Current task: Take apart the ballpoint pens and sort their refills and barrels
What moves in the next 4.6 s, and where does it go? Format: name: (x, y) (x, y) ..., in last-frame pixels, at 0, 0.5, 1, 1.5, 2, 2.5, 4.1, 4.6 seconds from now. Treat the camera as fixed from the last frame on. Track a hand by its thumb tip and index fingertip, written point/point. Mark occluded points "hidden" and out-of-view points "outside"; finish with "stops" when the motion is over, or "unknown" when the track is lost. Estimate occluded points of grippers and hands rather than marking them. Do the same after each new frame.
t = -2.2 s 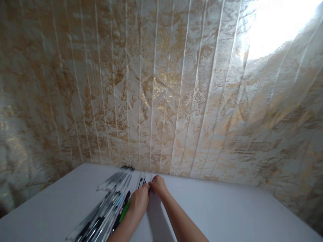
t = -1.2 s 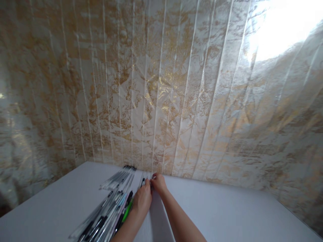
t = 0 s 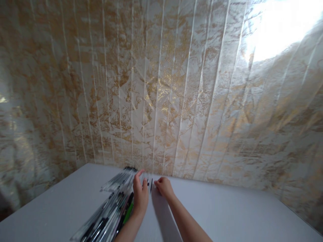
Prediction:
clear ballpoint pen barrel: hidden hidden hidden hidden (125, 176) (142, 172) hidden hidden
left hand: (144, 179)/(144, 173) (142, 185)/(142, 176) (142, 187)/(142, 177) (143, 188)/(142, 177) (129, 173)/(128, 170) (141, 178)/(141, 178) unknown
right hand: (155, 182)/(156, 185) (159, 183)/(155, 181) (159, 188)/(155, 181) (157, 187)/(154, 184) (190, 212)/(188, 207) (239, 236)/(232, 240) unknown

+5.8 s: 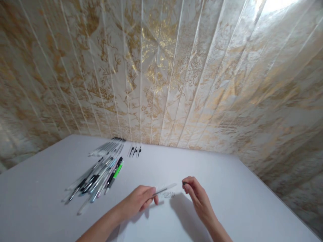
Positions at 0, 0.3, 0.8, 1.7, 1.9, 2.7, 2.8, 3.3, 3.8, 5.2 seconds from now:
clear ballpoint pen barrel: (163, 190) (158, 173) (160, 178) (157, 180) (154, 184) (152, 162) (153, 159) (147, 155) (143, 152) (143, 152)
black pen refill: hidden hidden hidden hidden (164, 179) (155, 163) (156, 158) (149, 157) (146, 153) (144, 152)
small black pen end cap: (184, 184) (170, 184) hidden hidden hidden hidden hidden hidden hidden hidden
left hand: (157, 187)/(157, 204) (155, 177)/(155, 182) (159, 179)/(160, 184) (161, 181)/(156, 190) (155, 186)/(150, 194) (155, 162)/(150, 170) (153, 161)/(151, 168) (148, 159)/(146, 158) (135, 154)/(132, 147) (142, 149)/(146, 144)
right hand: (187, 183)/(185, 186) (171, 177)/(169, 173) (168, 173)/(163, 176) (166, 175)/(159, 178) (176, 170)/(167, 173) (159, 150)/(157, 157) (158, 148)/(156, 155) (145, 150)/(147, 154) (145, 153)/(150, 149) (140, 156)/(140, 158)

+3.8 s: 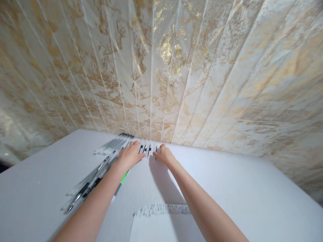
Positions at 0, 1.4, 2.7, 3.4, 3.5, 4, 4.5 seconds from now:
clear ballpoint pen barrel: hidden hidden hidden hidden hidden (122, 142) (145, 142)
left hand: (143, 154)/(139, 145) (151, 149)/(157, 144) (135, 136)/(136, 131) (125, 147)/(127, 145) (124, 148)/(125, 146) (125, 148)/(123, 147) (137, 148)/(137, 148)
right hand: (155, 153)/(159, 148) (149, 157)/(149, 160) (161, 152)/(156, 148) (159, 151)/(157, 147) (159, 151)/(158, 148) (162, 157)/(162, 153) (163, 156)/(160, 150)

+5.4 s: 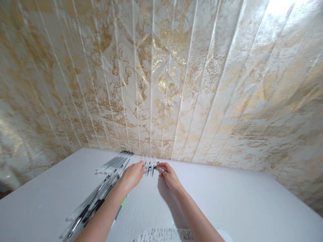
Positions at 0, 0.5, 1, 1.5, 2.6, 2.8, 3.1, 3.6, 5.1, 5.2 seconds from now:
clear ballpoint pen barrel: (148, 166) (166, 176) (178, 184) (177, 185) (177, 183) (177, 185) (174, 184) (172, 179) (172, 180) (169, 179)
left hand: (143, 169)/(145, 171) (162, 180)/(162, 178) (174, 185)/(172, 196) (170, 183)/(168, 192) (169, 181)/(169, 190) (174, 185)/(169, 188) (170, 180)/(166, 193) (168, 182)/(170, 184) (173, 190)/(173, 191) (170, 187)/(171, 190)
right hand: (162, 170)/(159, 167) (176, 169)/(180, 182) (183, 172)/(189, 183) (184, 173)/(191, 182) (183, 176)/(188, 182) (185, 179)/(188, 183) (188, 179)/(189, 178) (178, 171)/(174, 174) (177, 172)/(177, 177) (171, 172)/(172, 179)

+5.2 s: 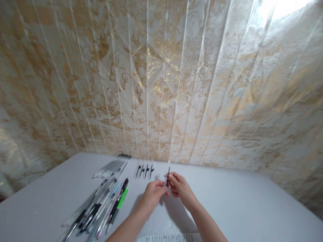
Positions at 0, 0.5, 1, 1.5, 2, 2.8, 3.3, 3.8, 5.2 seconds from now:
clear ballpoint pen barrel: (165, 180) (153, 174) (152, 172) (152, 172) (152, 172) (152, 172) (152, 172) (152, 172) hidden
black pen refill: (168, 176) (158, 173) (157, 172) (156, 172) (155, 172) (155, 172) (155, 172) (155, 172) hidden
left hand: (167, 189)/(168, 192) (152, 180)/(151, 177) (148, 187)/(147, 175) (145, 170)/(148, 166) (155, 183)/(154, 175) (147, 177)/(146, 171) (146, 178)/(146, 171) (147, 178)/(147, 172) (121, 172)/(122, 170)
right hand: (168, 174)/(169, 181) (156, 170)/(157, 170) (156, 172)/(157, 167) (156, 171)/(155, 170) (157, 192)/(156, 187) (164, 173)/(160, 169) (164, 174)/(161, 165) (162, 172)/(158, 164) (184, 187)/(181, 183)

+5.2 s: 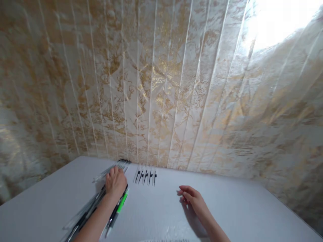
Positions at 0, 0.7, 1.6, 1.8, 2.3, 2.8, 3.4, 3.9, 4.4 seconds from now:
clear ballpoint pen with black ink: (120, 169) (176, 195) (176, 198) (177, 199) (178, 194) (178, 197) (178, 197) (176, 198) (176, 199)
left hand: (122, 177)/(123, 175) (163, 196)/(168, 199) (169, 200)/(168, 200) (170, 197)/(167, 208) (166, 200)/(165, 188) (166, 200)/(170, 200) (170, 200)/(172, 204) (167, 199)/(169, 206) (169, 200)/(169, 208)
right hand: (182, 193)/(180, 189) (191, 185)/(192, 202) (190, 186)/(195, 202) (190, 187)/(195, 200) (193, 186)/(197, 201) (192, 187)/(196, 202) (192, 186)/(195, 199) (187, 189)/(192, 200) (187, 189)/(191, 201)

